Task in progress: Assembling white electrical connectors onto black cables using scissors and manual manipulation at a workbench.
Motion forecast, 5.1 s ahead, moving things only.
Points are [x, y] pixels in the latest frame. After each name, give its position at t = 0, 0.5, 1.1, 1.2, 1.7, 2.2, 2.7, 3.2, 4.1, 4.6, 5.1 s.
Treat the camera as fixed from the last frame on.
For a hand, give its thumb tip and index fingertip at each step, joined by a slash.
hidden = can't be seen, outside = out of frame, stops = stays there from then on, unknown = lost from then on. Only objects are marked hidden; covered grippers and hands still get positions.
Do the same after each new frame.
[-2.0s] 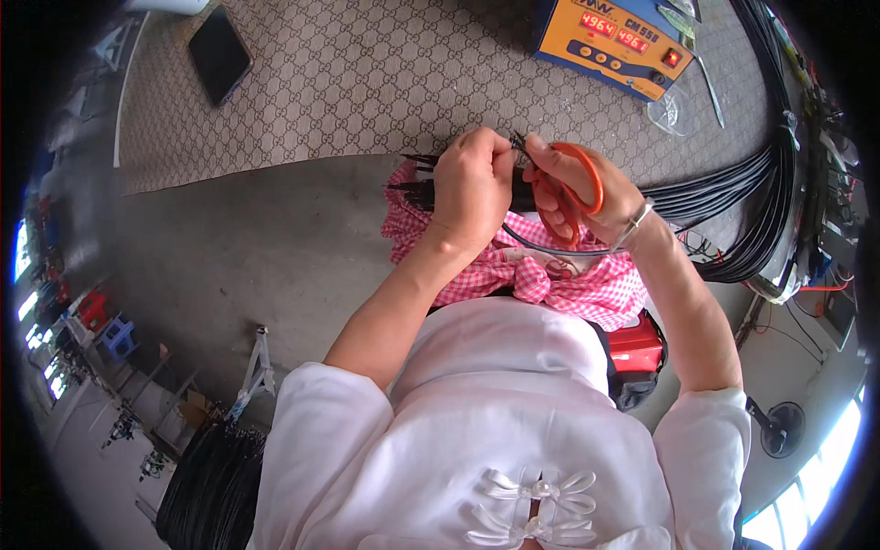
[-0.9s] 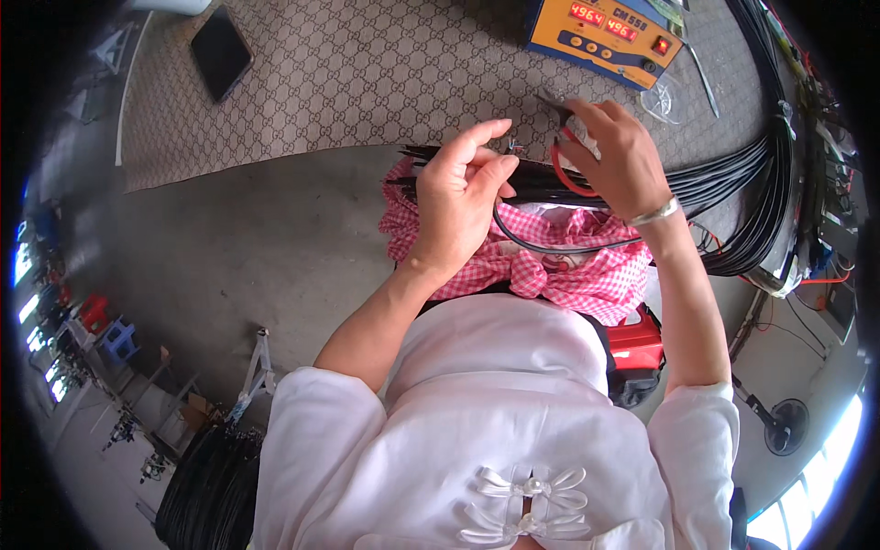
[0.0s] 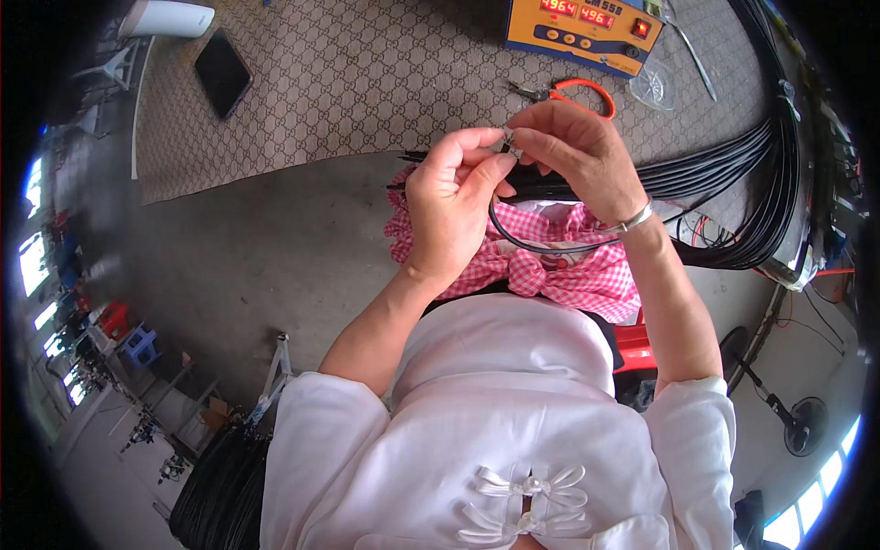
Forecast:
orange-handled scissors: [564, 99] [564, 99] [564, 99] [564, 99] [564, 99] [557, 106] [552, 169] [532, 179] stops
left hand: [505, 157]/[499, 132] [507, 154]/[493, 134] [500, 157]/[491, 137] [499, 157]/[493, 136] [493, 160]/[492, 144] [480, 148]/[482, 148] stops
right hand: [526, 133]/[518, 130] [519, 138]/[512, 140] [525, 143]/[516, 145] [525, 142]/[516, 146] [523, 148]/[514, 152] [581, 117]/[567, 85] [554, 143]/[538, 144] [531, 153]/[518, 173] [534, 150]/[522, 174] [530, 150]/[522, 174] [527, 153]/[528, 181]

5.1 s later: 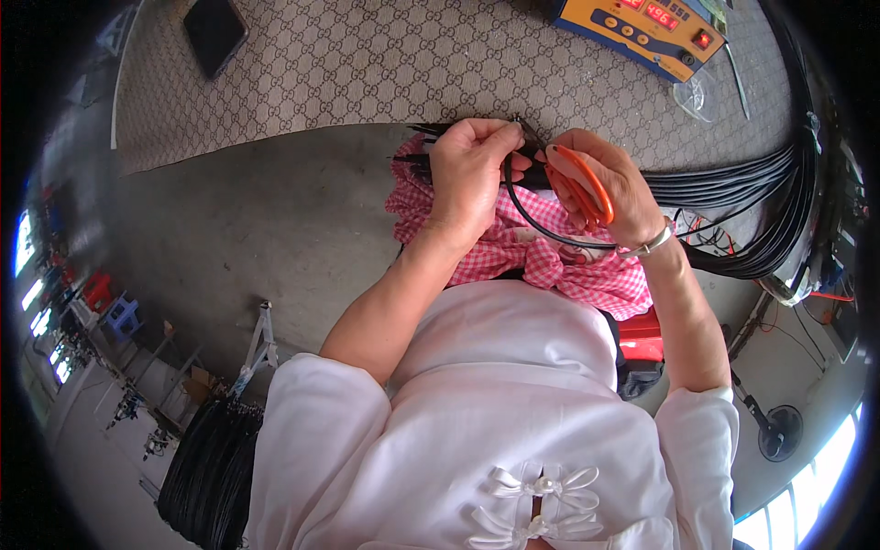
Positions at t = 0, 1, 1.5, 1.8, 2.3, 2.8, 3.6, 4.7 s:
orange-handled scissors: [569, 175] [560, 163] [581, 147] [573, 180] [590, 85] [609, 98] stops
black cable with exposed wires: [539, 228] [540, 227] [537, 234] [540, 240] [552, 244] [557, 189] [604, 282] [633, 271]
left hand: [514, 125]/[512, 127] [519, 124]/[512, 128] [516, 141]/[511, 140] [510, 145]/[509, 138] [523, 143]/[525, 132] [541, 133]/[544, 121] [559, 160]/[585, 165] [630, 211]/[637, 204]
right hand: [565, 143]/[558, 171] [552, 129]/[549, 161] [568, 114]/[573, 146] [567, 156]/[572, 149] [586, 96]/[585, 75] [547, 189]/[547, 191] [586, 237]/[584, 238] [622, 259]/[623, 259]

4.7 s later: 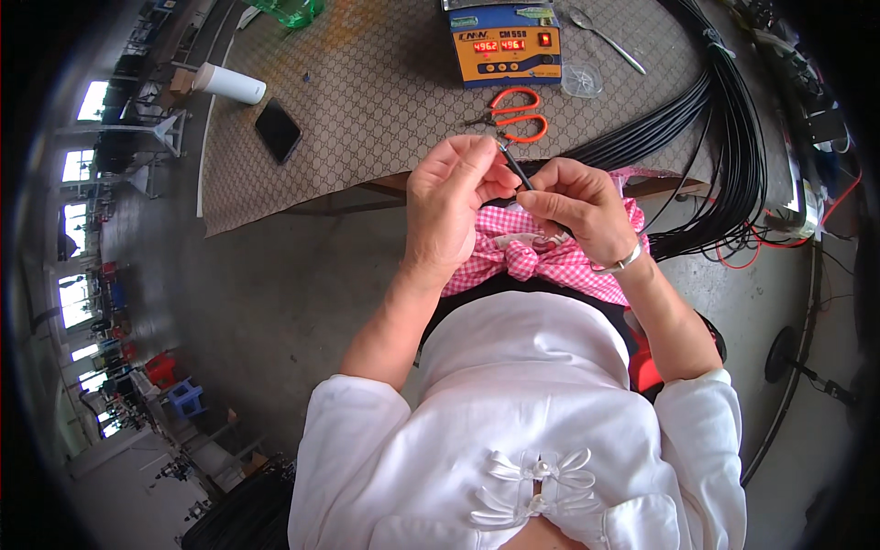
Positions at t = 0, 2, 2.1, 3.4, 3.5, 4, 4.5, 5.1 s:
black cable with exposed wires: [533, 194] [527, 190] [526, 190] [532, 180] [530, 180] [546, 217] [544, 219] [504, 230]
left hand: [482, 145]/[494, 144] [483, 146]/[489, 140] [485, 146]/[488, 137] [476, 148]/[493, 139] [490, 155]/[506, 146] [497, 163]/[499, 156] [499, 161]/[503, 154] [467, 163]/[481, 155]
right hand: [526, 193]/[536, 198] [525, 198]/[532, 203] [525, 199]/[532, 203] [530, 192]/[535, 193] [530, 192]/[532, 193] [525, 152]/[510, 131] [534, 151]/[515, 129] [519, 122]/[499, 104]

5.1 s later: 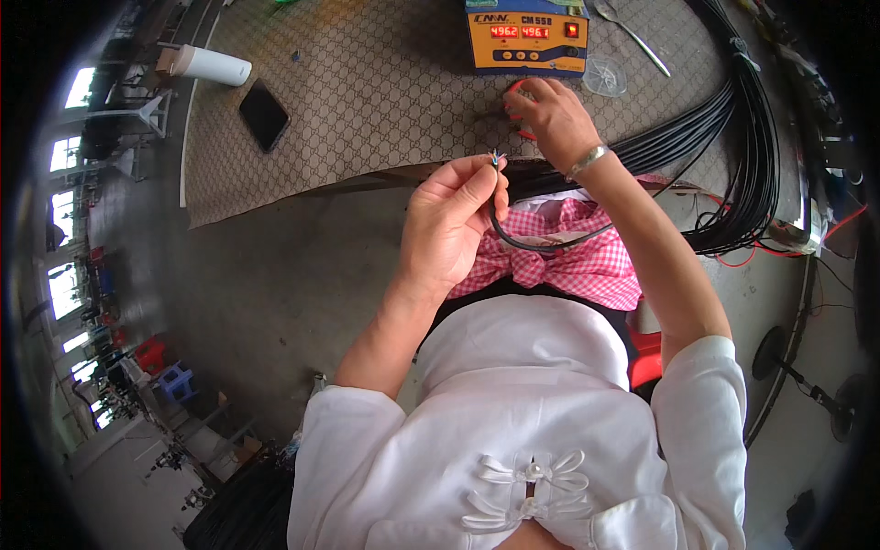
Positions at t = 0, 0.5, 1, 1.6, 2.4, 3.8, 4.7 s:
orange-handled scissors: [517, 106] [560, 174] [543, 207] [566, 186] [523, 114] stops
black cable with exposed wires: [520, 246] [511, 239] [509, 240] [513, 243] [528, 233] [661, 103] [548, 204]
left hand: [482, 169]/[497, 159] [474, 163]/[486, 150] [478, 166]/[490, 153] [481, 164]/[497, 153] [487, 151]/[499, 139] [595, 174]/[603, 116] [480, 216]/[481, 208]
right hand: [532, 116]/[512, 95] [555, 151]/[527, 162] [524, 207]/[510, 210] [544, 170]/[532, 169] [538, 135]/[529, 109] [704, 96]/[708, 92] [621, 211]/[617, 204]

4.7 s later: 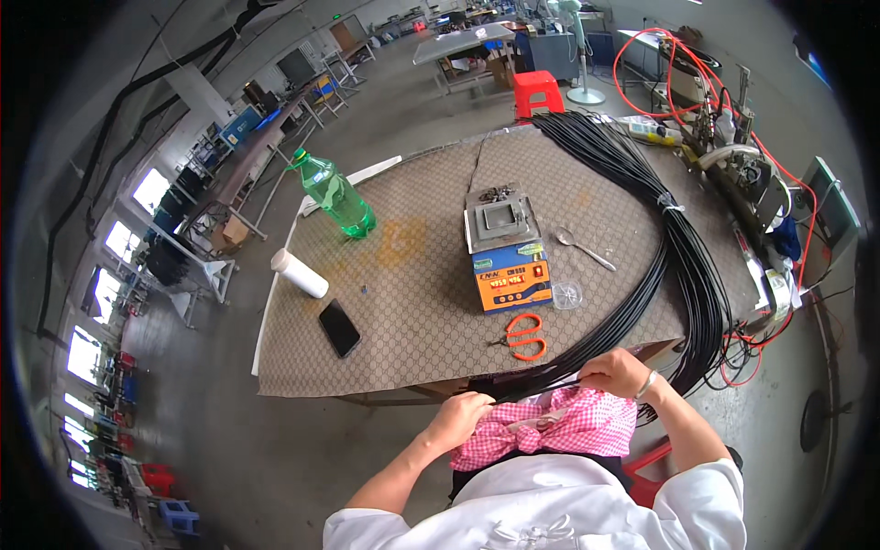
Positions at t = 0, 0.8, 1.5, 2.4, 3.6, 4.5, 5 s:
black cable with exposed wires: [536, 392] [545, 398] [544, 386] [549, 383] [541, 374] [535, 381] [534, 381]
left hand: [492, 407]/[493, 402] [539, 394]/[531, 397] [532, 383]/[534, 378] [535, 381]/[538, 376] [525, 369]/[528, 366] [514, 361]/[517, 373] [511, 364]/[521, 371]
right hand: [587, 383]/[584, 379] [545, 404]/[543, 412] [549, 385]/[544, 398] [556, 380]/[549, 394] [545, 378]/[546, 380] [542, 384]/[542, 387] [540, 384]/[540, 387]

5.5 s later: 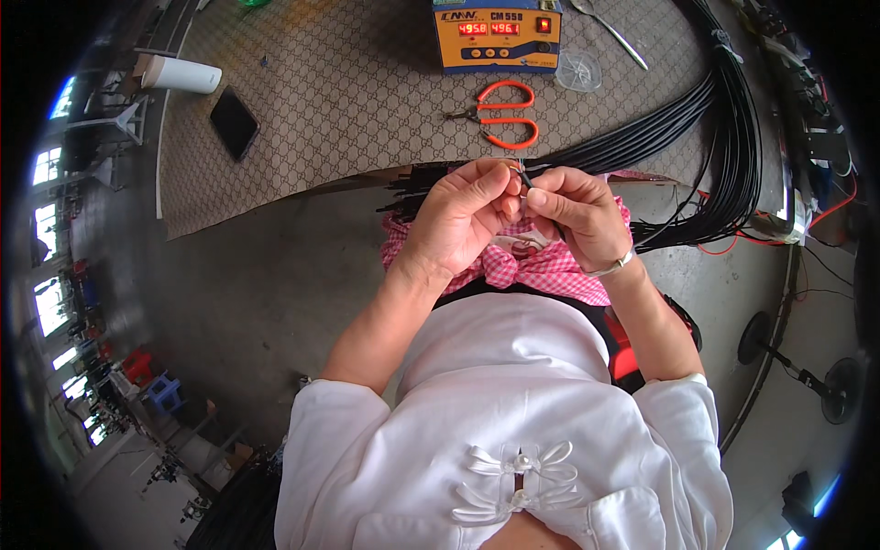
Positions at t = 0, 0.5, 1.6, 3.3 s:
black cable with exposed wires: [532, 188] [553, 182] [602, 224] [604, 76]
left hand: [489, 165]/[510, 168] [496, 150]/[523, 158] [505, 154]/[522, 160] unknown
right hand: [537, 190]/[532, 191] [563, 181]/[549, 177] [582, 147]/[573, 144] [614, 72]/[615, 76]

